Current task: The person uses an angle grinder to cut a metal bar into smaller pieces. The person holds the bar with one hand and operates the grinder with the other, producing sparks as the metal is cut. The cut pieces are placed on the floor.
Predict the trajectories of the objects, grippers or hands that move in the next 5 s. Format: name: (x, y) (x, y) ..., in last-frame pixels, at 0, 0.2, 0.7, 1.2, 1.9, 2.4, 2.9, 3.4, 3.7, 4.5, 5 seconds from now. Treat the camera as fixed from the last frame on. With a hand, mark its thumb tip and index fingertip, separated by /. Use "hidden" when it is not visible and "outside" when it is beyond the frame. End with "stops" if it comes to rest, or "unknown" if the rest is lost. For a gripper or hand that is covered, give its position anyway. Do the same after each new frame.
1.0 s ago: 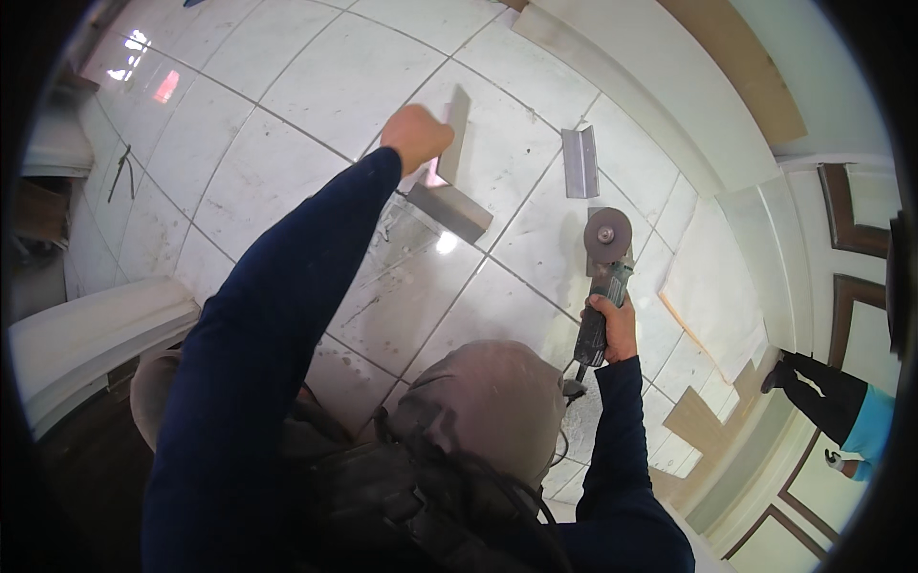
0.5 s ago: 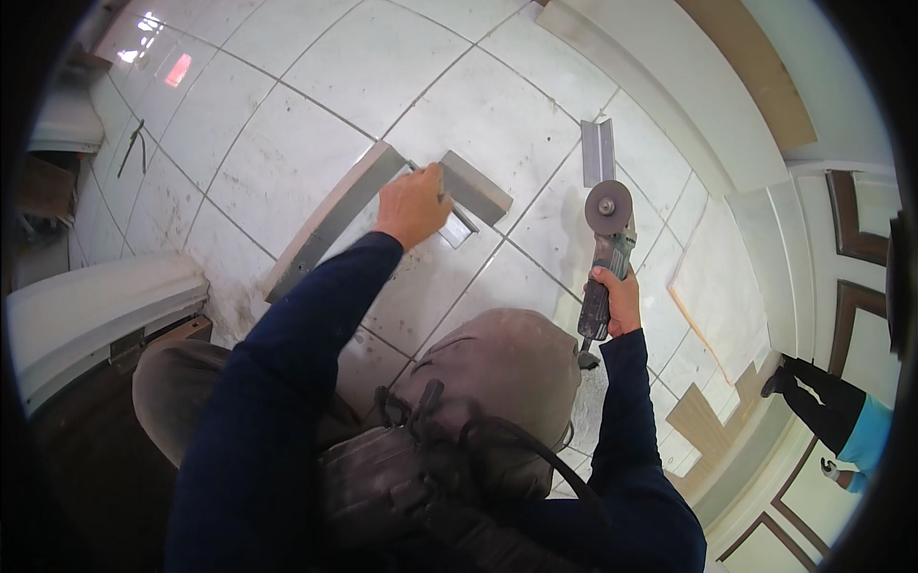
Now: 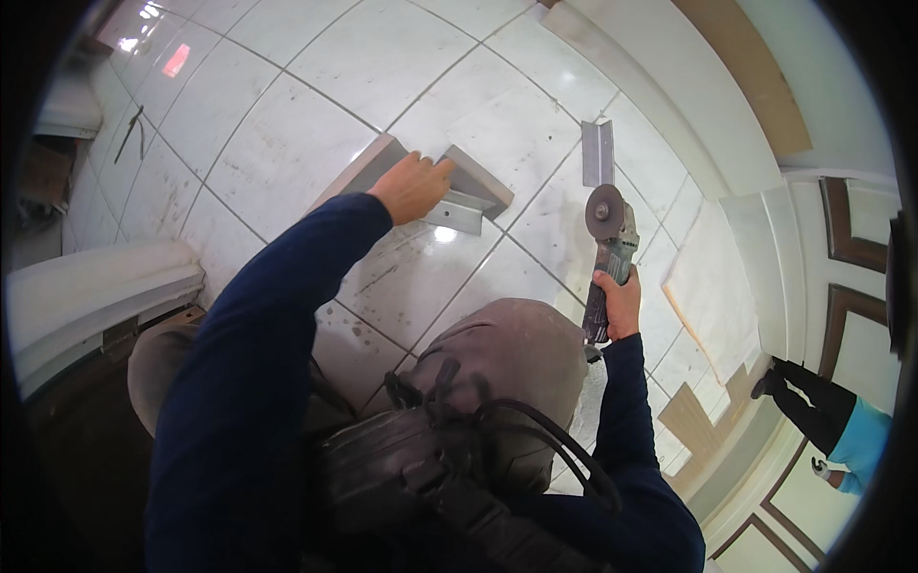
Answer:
angle grinder: (611, 261) (615, 239) (559, 183) (556, 191) (556, 179) (549, 171) (573, 154) (552, 175) (549, 178) (588, 194) (557, 175)
short metal angle piece with hole: (442, 209) (460, 190) (464, 186) (464, 186) (461, 184) (461, 185) (464, 187) (461, 185) (458, 182) (457, 178) (457, 166)
left hand: (431, 188)/(429, 188) (441, 188)/(436, 187) (449, 190)/(443, 188) (449, 189)/(442, 186) (433, 186)/(436, 182) (438, 184)/(440, 183) (437, 185)/(439, 184) (429, 185)/(432, 181) (433, 181)/(431, 179) (429, 193)/(429, 177) (422, 177)/(429, 161)
right hand: (598, 271)/(611, 262) (599, 267)/(626, 252) (575, 217)/(591, 186) (575, 226)/(588, 193) (582, 215)/(590, 175) (581, 205)/(584, 165) (592, 195)/(611, 156) (564, 210)/(585, 179) (566, 218)/(583, 183) (593, 233)/(618, 202) (570, 214)/(590, 180)

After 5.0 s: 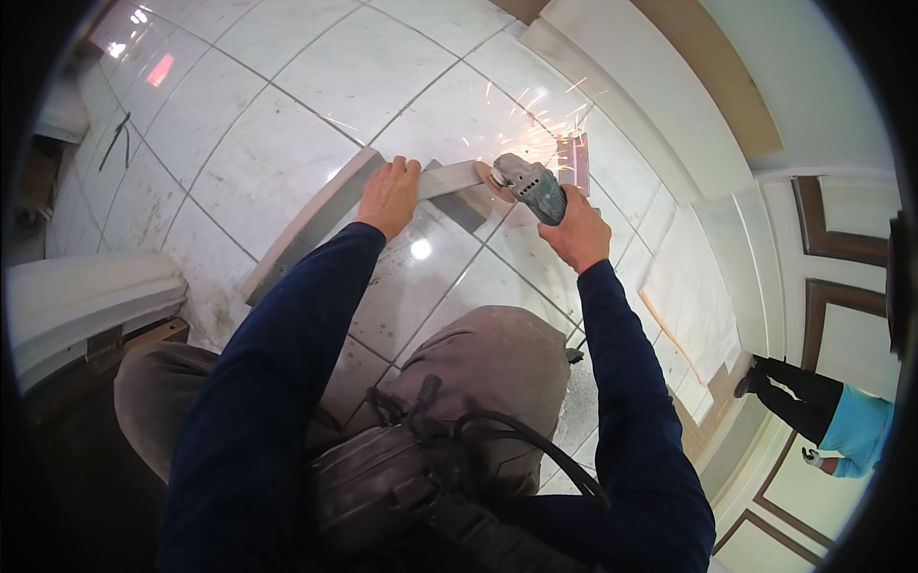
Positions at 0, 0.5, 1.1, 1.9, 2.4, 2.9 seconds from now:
angle grinder: (534, 188) (534, 215) (542, 228) (550, 230) (590, 276) (581, 265)
short metal angle piece with hole: (438, 180) (437, 182) (442, 201) (444, 200) (522, 157) (564, 166)
left hand: (403, 191)/(410, 176) (402, 195)/(410, 179) (412, 209)/(420, 194) (413, 219)/(421, 188) (532, 196)/(512, 171) (335, 229)/(302, 202)
right hand: (547, 225)/(566, 192) (534, 249)/(560, 222) (549, 262)/(572, 233) (559, 267)/(580, 233) (575, 305)/(598, 295) (562, 295)/(583, 283)

